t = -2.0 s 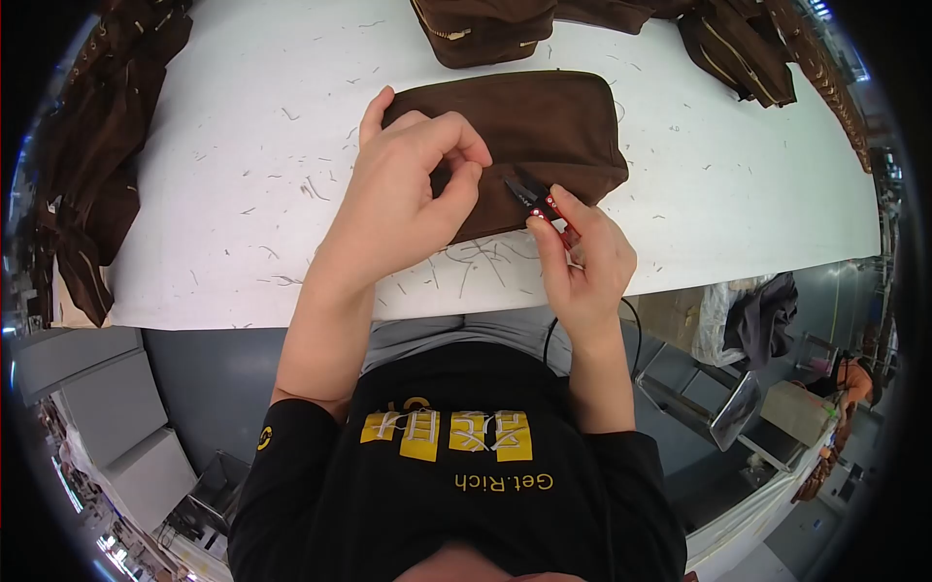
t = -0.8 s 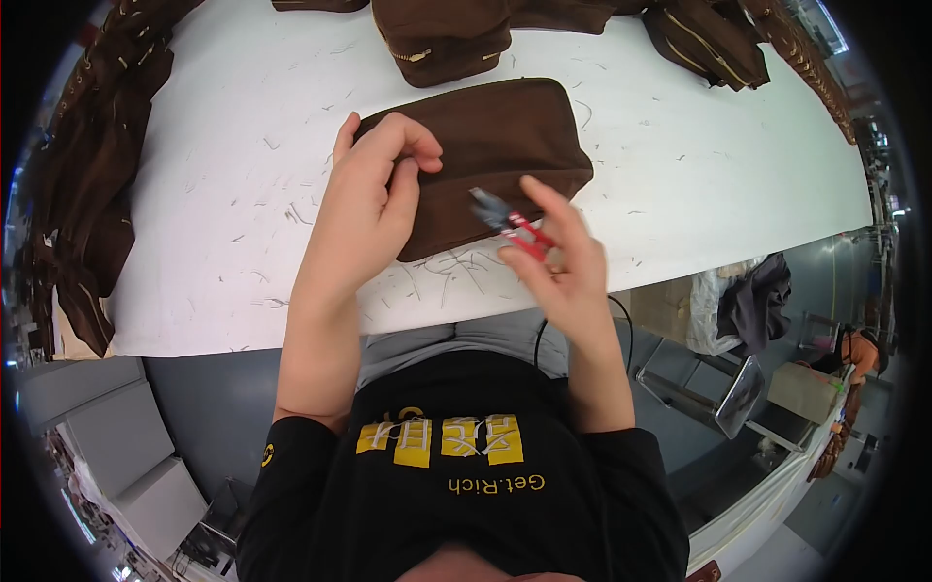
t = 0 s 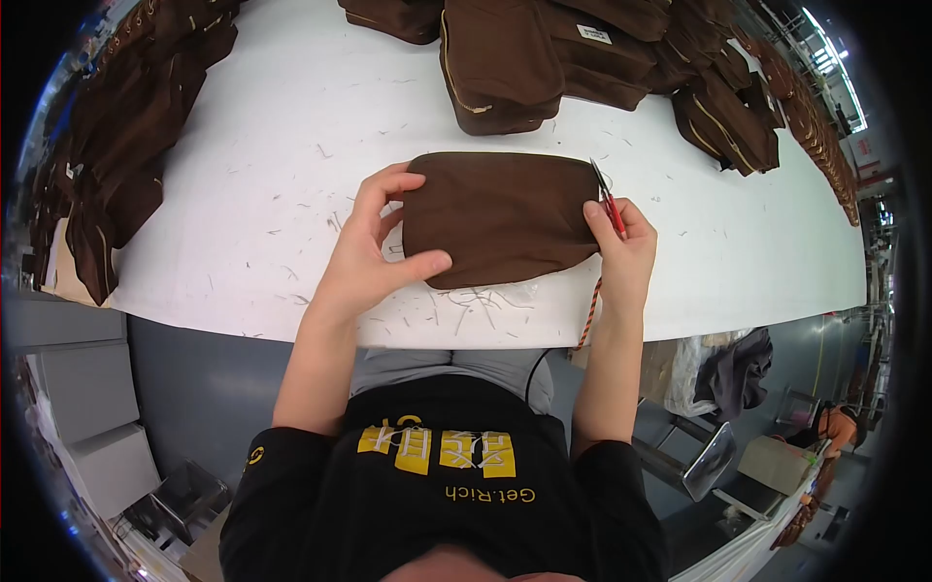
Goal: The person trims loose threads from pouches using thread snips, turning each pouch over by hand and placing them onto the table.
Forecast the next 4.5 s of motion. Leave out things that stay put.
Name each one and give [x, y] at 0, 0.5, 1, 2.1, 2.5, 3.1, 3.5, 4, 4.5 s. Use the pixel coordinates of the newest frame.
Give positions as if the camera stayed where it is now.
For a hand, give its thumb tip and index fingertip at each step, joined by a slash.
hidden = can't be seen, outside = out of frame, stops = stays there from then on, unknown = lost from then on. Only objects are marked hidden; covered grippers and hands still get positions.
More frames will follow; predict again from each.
red and black thread snips: [610, 204] [615, 210] [618, 210] [622, 219] [620, 216] [618, 214] [617, 214] [615, 217] [620, 207]
left hand: [446, 258]/[417, 177] [473, 291]/[508, 216] [390, 290]/[392, 288] [429, 286]/[422, 248] [458, 294]/[457, 286] [375, 281]/[383, 278] [392, 276]/[398, 271] [456, 229]/[456, 230] [491, 290]/[497, 270]

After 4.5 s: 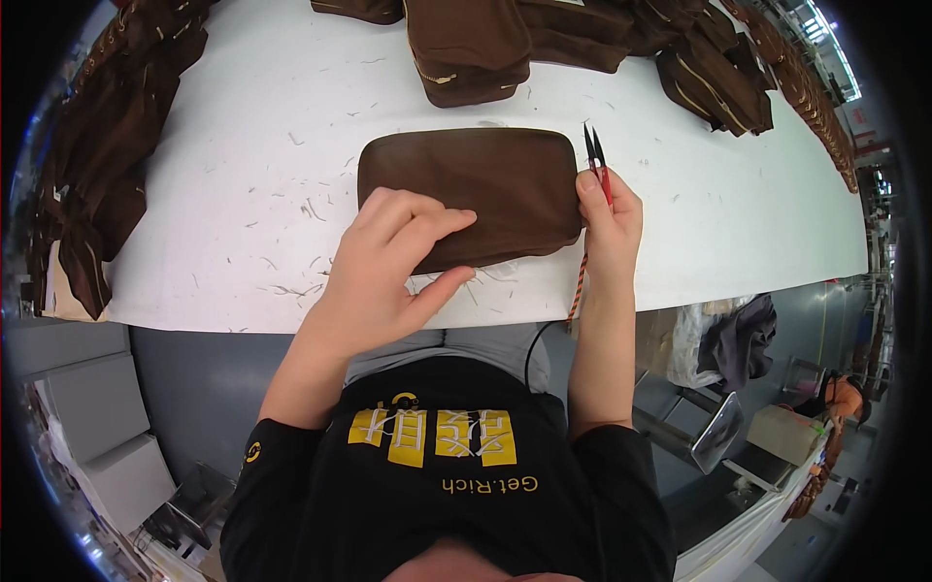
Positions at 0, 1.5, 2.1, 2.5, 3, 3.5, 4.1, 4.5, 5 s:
red and black thread snips: [600, 167] [601, 228] [591, 284] [600, 286] [590, 282] [604, 258] [591, 241] [592, 235] [610, 241]
left hand: [460, 263]/[462, 241] [513, 269]/[529, 260] [518, 278]/[526, 274] [517, 280]/[530, 274] [513, 280]/[535, 274] [511, 282]/[534, 277] [352, 258]/[346, 246] [353, 249]/[351, 230] [470, 258]/[483, 246]
right hand: [576, 177]/[574, 190] [594, 242]/[601, 223] [586, 290]/[602, 273] [588, 294]/[606, 278] [584, 289]/[601, 274] [605, 265]/[605, 254] [572, 247]/[582, 238] [577, 249]/[589, 225] [588, 262]/[585, 233]

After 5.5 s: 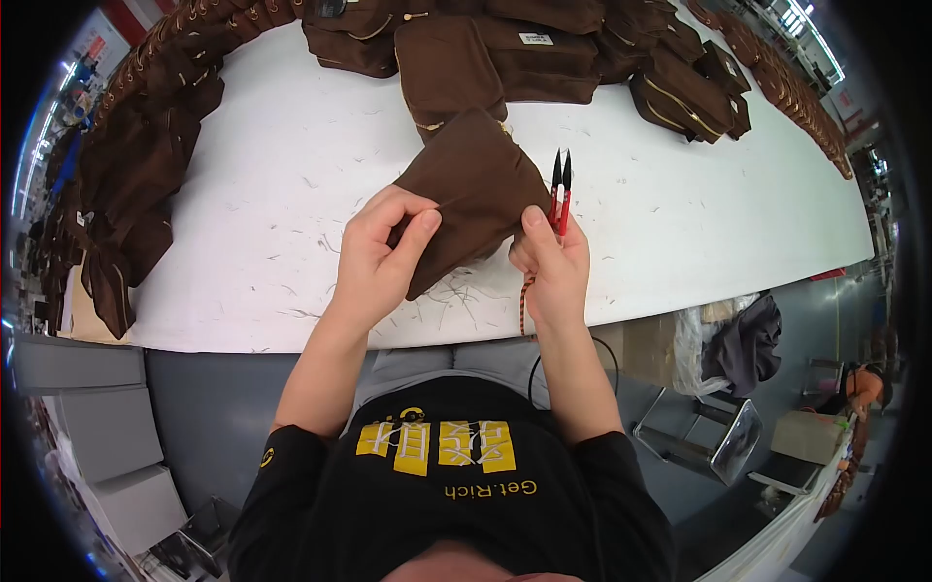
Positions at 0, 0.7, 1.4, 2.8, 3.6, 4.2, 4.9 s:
brown zippered pouch: [469, 196] [449, 131] [470, 204] [378, 198] [426, 192] [425, 197] [442, 232]
red and black thread snips: [561, 196] [500, 212] [568, 160] [533, 196] [517, 193] [502, 185] [457, 217]
left hand: [434, 214]/[431, 218] [413, 209]/[405, 177] [410, 257]/[392, 263] [333, 252]/[297, 169] [367, 146]/[381, 137] [402, 204]/[387, 130] [421, 215]/[408, 161]
right hand: [530, 207]/[532, 221] [472, 208]/[480, 198] [507, 183]/[495, 168] [491, 213]/[459, 212] [482, 199]/[480, 203] [470, 193]/[472, 198] [457, 242]/[468, 206]

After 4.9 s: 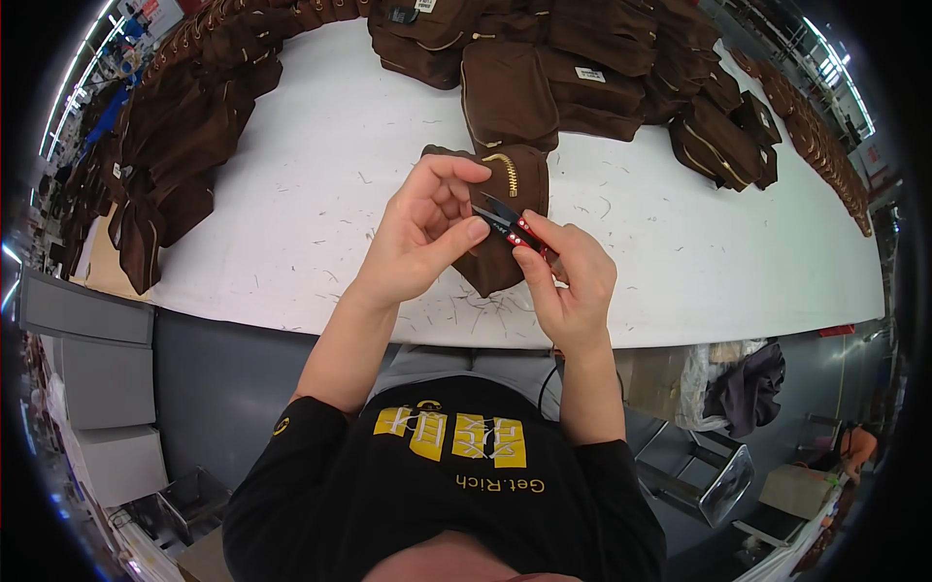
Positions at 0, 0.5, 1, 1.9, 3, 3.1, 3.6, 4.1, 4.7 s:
brown zippered pouch: [502, 240] [505, 241] [507, 239] [501, 249] [497, 263] stops
red and black thread snips: [515, 230] [536, 233] [537, 272] [536, 232] [537, 259] [540, 242] [530, 246] stops
left hand: [487, 223]/[482, 174] [492, 228]/[489, 171] [487, 254]/[495, 182] [476, 256]/[488, 181] [471, 262]/[487, 187] [468, 260]/[485, 186] [469, 264]/[487, 190] stops
right hand: [512, 252]/[527, 222] [532, 246]/[546, 222] [537, 281]/[540, 247] [533, 256]/[549, 225] [539, 272]/[541, 244] [542, 260]/[546, 231] [536, 263]/[538, 236] stops

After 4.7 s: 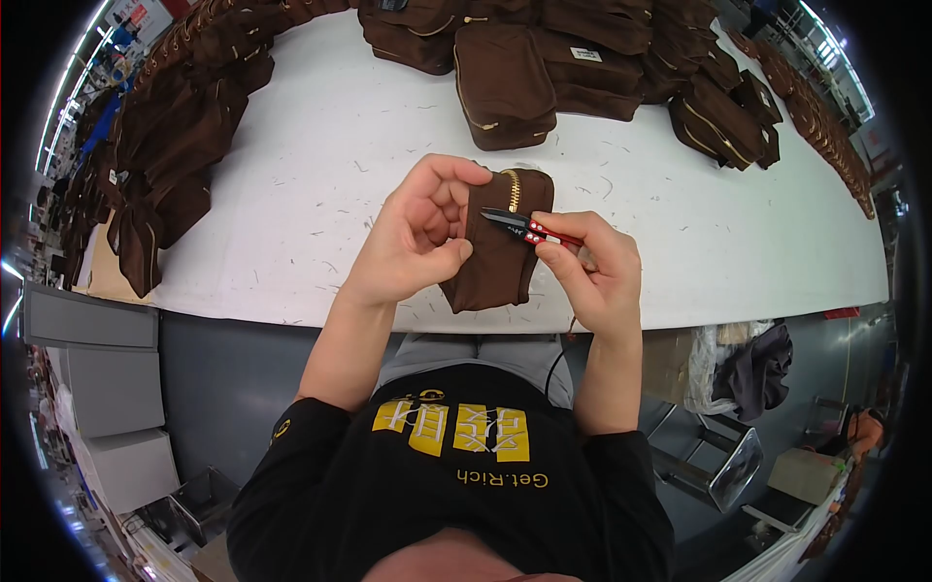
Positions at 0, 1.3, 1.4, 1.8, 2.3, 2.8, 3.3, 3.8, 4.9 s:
brown zippered pouch: [495, 242] [497, 240] [494, 233] [492, 242] [481, 249] [484, 239] [499, 233] [505, 223] [499, 200]
red and black thread snips: [532, 230] [532, 223] [516, 265] [531, 224] [537, 215] [504, 262] [555, 241] [617, 240] [603, 175]
left hand: [468, 248]/[482, 175] [467, 247]/[485, 174] [466, 245]/[483, 172] [458, 248]/[481, 176] [442, 251]/[478, 178] [449, 247]/[483, 174] [488, 236]/[504, 163] [480, 216]/[493, 151] [419, 167]/[414, 140]
right hand: [537, 247]/[539, 218] [532, 248]/[537, 217] [526, 276]/[527, 243] [534, 246]/[539, 207] [545, 235]/[546, 196] [507, 282]/[501, 211] [518, 244]/[520, 221] [575, 245]/[575, 252] [588, 192]/[560, 171]

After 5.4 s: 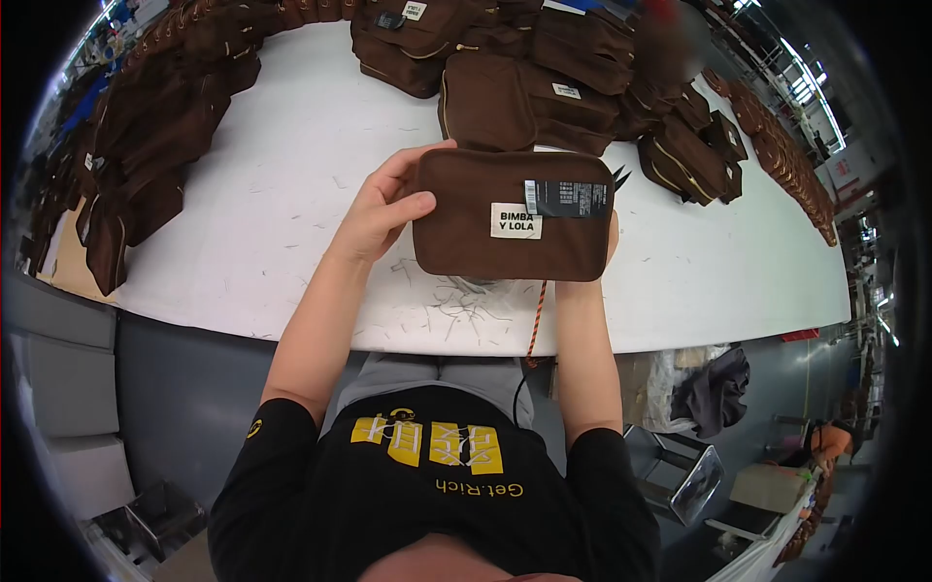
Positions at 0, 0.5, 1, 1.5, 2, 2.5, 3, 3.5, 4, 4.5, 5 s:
brown zippered pouch: [513, 214] [505, 211] [505, 207] [481, 214] [480, 219] [480, 213] [483, 217] [478, 213] stops
red and black thread snips: [619, 180] [605, 176] [604, 179] [583, 253] [557, 277] [569, 274] [541, 279] [540, 284] [534, 287] stops
left hand: [436, 199]/[449, 150] [423, 204]/[439, 141] [472, 250]/[476, 233] [467, 267]/[466, 266] [470, 275]/[460, 275] [484, 266]/[487, 252] [484, 277]/[487, 262] [499, 265]/[510, 252] [502, 255]/[500, 255] [499, 256]/[498, 254] [490, 254]/[491, 253]
right hand: [598, 209]/[577, 184] [587, 200]/[571, 182] [582, 200]/[569, 191] [559, 252]/[559, 244] [534, 285]/[531, 281] [554, 273]/[553, 266] [519, 270]/[522, 274] [542, 295]/[550, 282] [529, 294]/[544, 282] stops

